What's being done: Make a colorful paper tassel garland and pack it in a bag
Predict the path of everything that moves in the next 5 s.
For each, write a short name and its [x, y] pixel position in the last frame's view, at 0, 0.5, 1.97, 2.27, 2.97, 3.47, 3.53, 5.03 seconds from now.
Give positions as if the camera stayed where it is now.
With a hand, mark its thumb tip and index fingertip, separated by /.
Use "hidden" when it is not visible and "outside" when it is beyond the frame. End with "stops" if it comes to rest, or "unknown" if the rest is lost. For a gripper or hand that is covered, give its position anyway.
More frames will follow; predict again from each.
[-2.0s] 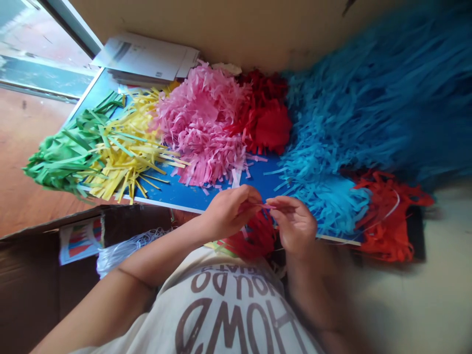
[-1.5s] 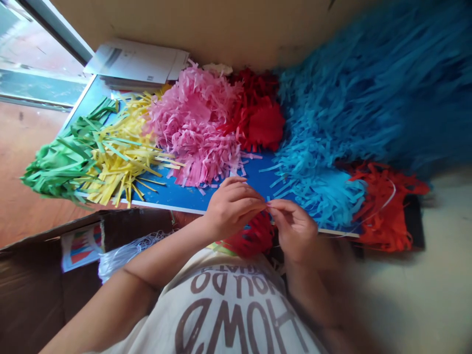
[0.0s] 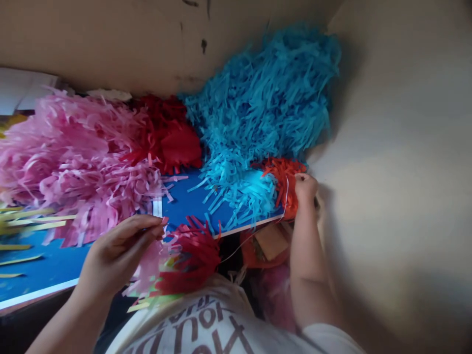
pink paper tassel: [150, 262] [172, 253] hidden [195, 267] stops
white string: [267, 222] [253, 244] hidden hidden hidden hidden hidden hidden
left hand: [159, 230]/[165, 224] [176, 224]/[170, 226] unknown
right hand: [296, 175]/[294, 175] [249, 196]/[248, 200] unknown

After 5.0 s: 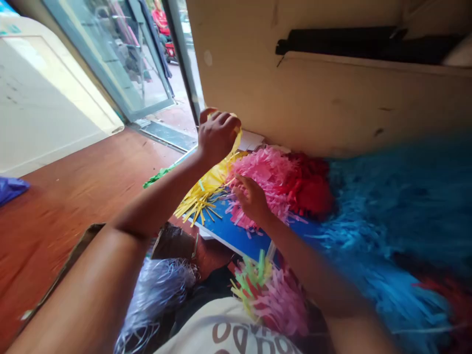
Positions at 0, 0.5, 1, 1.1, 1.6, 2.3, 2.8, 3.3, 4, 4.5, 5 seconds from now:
yellow fringed tissue paper: [230, 148] [294, 185] [323, 248] [322, 241] [301, 240] [299, 240] [300, 240] [309, 243] [303, 239] stops
left hand: [234, 129]/[236, 129] [283, 193]/[284, 195] [307, 254]/[308, 253] [305, 253]/[305, 253] [270, 220]/[277, 214] [287, 232]/[284, 233] [291, 229]/[283, 229] [298, 236]/[297, 238] [291, 233]/[289, 237] [296, 230]/[290, 232] [292, 231]/[288, 229]
right hand: [237, 188]/[235, 176] [288, 185]/[284, 176] [361, 283]/[348, 277] [329, 263]/[322, 251] [315, 255]/[311, 256] [311, 240]/[310, 243] [314, 241]/[313, 246] [318, 243]/[318, 243] [312, 246]/[309, 246] [314, 239]/[317, 246] [314, 239]/[317, 240]

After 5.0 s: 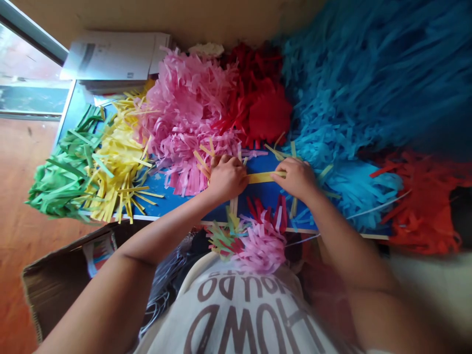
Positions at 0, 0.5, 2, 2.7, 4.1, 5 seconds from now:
left hand: [248, 177]/[243, 177] [249, 178]/[252, 177] [246, 184]/[244, 183] [246, 182]/[246, 180] [246, 184]/[244, 184] [260, 180]/[254, 183]
right hand: [273, 174]/[277, 174] [269, 177]/[271, 181] [280, 182]/[281, 185] [278, 177]/[282, 179] [277, 182]/[278, 185] [266, 179]/[270, 182]

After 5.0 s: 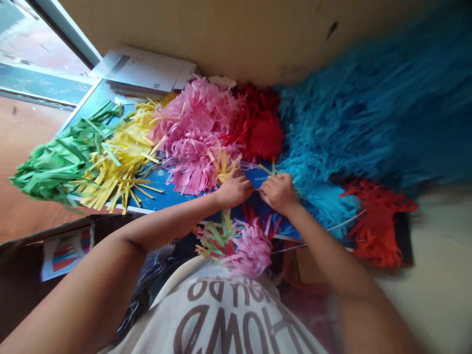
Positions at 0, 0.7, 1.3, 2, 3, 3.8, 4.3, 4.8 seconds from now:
white string: [332, 228] [332, 228] [332, 228] [332, 228] [332, 228] [324, 235] stops
yellow fringed tissue paper: [257, 190] [243, 207] [235, 200] [227, 203] [234, 217] [247, 204] [248, 204] [249, 207]
left hand: [255, 186]/[249, 190] [242, 183]/[245, 182] [232, 176]/[235, 178] [239, 178]/[236, 182] [255, 195]/[253, 197] [257, 197]/[258, 198] [258, 201]/[256, 203] [258, 207]/[260, 204]
right hand: [260, 187]/[262, 190] [246, 187]/[249, 185] [264, 161]/[264, 161] [281, 159]/[277, 160] [282, 186]/[281, 185] [263, 196]/[261, 197] [261, 202]/[259, 200] [265, 203]/[263, 202]

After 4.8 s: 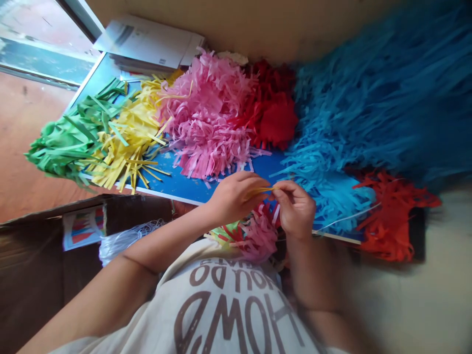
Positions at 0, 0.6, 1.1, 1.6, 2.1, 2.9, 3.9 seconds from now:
white string: [332, 224] [335, 224] [351, 221] [358, 220] [352, 217] hidden [271, 196]
yellow fringed tissue paper: [257, 193] [254, 192] [264, 195] [266, 195] [255, 198] [222, 204] [239, 212]
left hand: [268, 192]/[269, 190] [272, 193]/[271, 192] [281, 194]/[281, 196] [281, 194]/[281, 193] [280, 193]/[279, 194] [260, 187]/[253, 188] [260, 189]/[253, 187]
right hand: [274, 190]/[272, 189] [272, 192]/[272, 191] [284, 194]/[281, 192] stops

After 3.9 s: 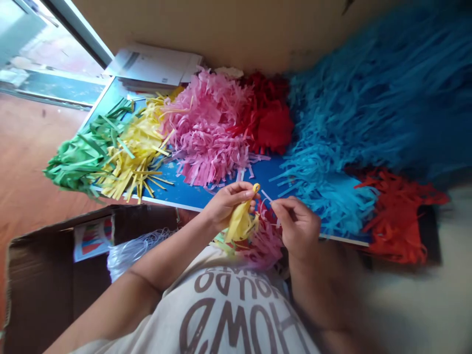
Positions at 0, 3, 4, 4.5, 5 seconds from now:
green fringed tissue paper: hidden [92, 150] [109, 148] [100, 145] [77, 113]
left hand: [257, 193]/[252, 191] [106, 157]/[102, 155] [115, 139]/[110, 137] [92, 131]/[96, 130] [50, 69]/[56, 69]

